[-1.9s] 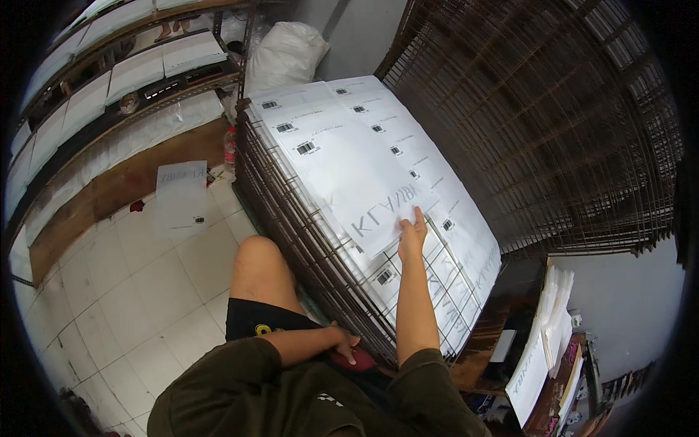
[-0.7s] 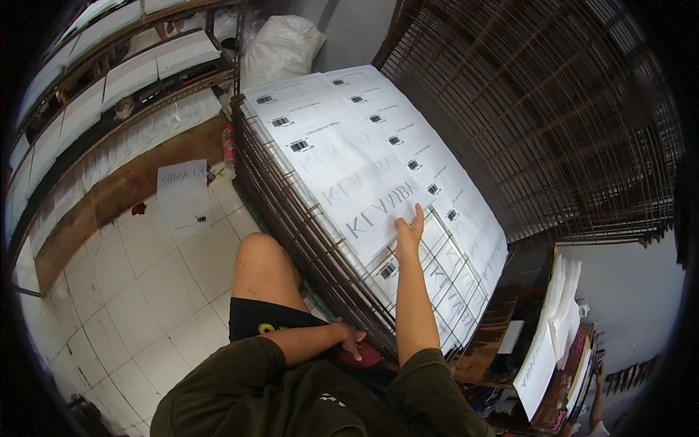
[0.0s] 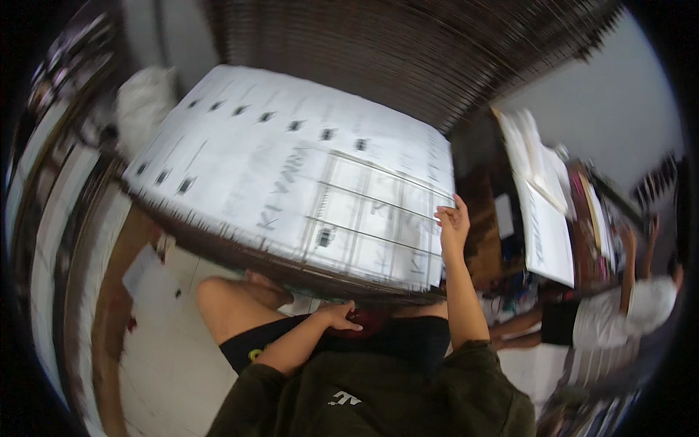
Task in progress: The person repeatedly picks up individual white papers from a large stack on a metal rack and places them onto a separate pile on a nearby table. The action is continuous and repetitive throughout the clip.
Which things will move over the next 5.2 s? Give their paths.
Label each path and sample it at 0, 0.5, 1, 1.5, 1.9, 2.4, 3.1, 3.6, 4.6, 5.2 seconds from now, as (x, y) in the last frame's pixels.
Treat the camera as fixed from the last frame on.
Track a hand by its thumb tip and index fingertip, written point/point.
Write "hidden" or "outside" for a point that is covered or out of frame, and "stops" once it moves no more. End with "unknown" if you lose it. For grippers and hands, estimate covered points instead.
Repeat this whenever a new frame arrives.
white printed paper sheet: hidden (616, 237) (563, 218) (553, 158) (443, 166) (280, 144) (273, 197) (273, 194) (268, 189) (268, 189)
right hand: (440, 211)/(452, 196) (556, 221)/(563, 216) (568, 219)/(564, 232) (566, 150)/(571, 140) (482, 75)/(458, 44) (437, 77)/(408, 28) (349, 206)/(357, 179) (347, 201)/(354, 173) (355, 208)/(361, 191) (429, 279)/(437, 283)

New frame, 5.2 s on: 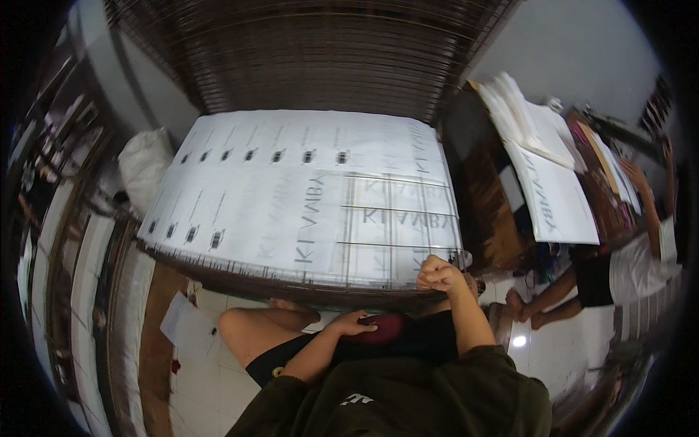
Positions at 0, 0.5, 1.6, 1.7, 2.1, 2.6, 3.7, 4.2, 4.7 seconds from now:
white printed paper sheet: hidden (623, 172) (528, 138) (496, 145) (247, 259) (277, 208) (298, 231) (293, 226) (293, 226)
right hand: (430, 276)/(443, 278) (561, 186)/(542, 171) (549, 85)/(562, 67) (519, 65)/(520, 36) (406, 118)/(340, 91) (400, 176)/(395, 144) (378, 219)/(386, 194) (428, 245)/(430, 233) (423, 247)/(425, 241)

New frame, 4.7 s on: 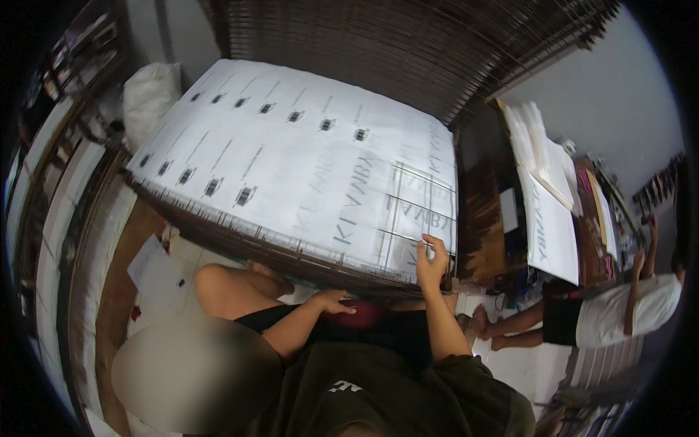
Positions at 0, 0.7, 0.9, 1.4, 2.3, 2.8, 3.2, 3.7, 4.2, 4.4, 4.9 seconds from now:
white printed paper sheet: hidden (615, 219) (615, 219) (561, 208) (483, 163) (357, 166) (348, 203) stops
right hand: (422, 244)/(425, 238) (433, 245)/(441, 234) (537, 238)/(543, 226) (580, 231)/(561, 221) (482, 61)/(481, 27) (483, 161)/(480, 118) (422, 222)/(427, 196) (420, 220)/(429, 194) (430, 216)/(442, 200) (449, 233)/(456, 222) (448, 246)/(454, 239)

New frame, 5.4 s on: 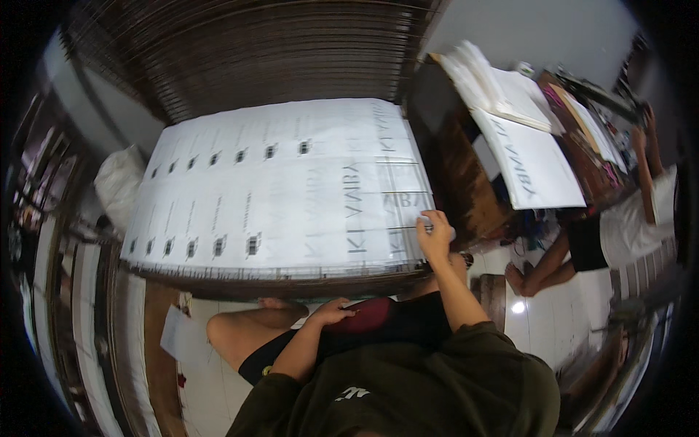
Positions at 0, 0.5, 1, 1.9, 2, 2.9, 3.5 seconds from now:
white printed paper sheet: hidden (600, 129) (600, 129) (436, 125) (416, 152) (348, 213) (349, 214)
right hand: (422, 220)/(425, 214) (426, 220)/(431, 210) (559, 147)/(560, 161) (449, 64)/(446, 19) (411, 64)/(383, 15) (425, 203)/(418, 177) (421, 199)/(418, 176)

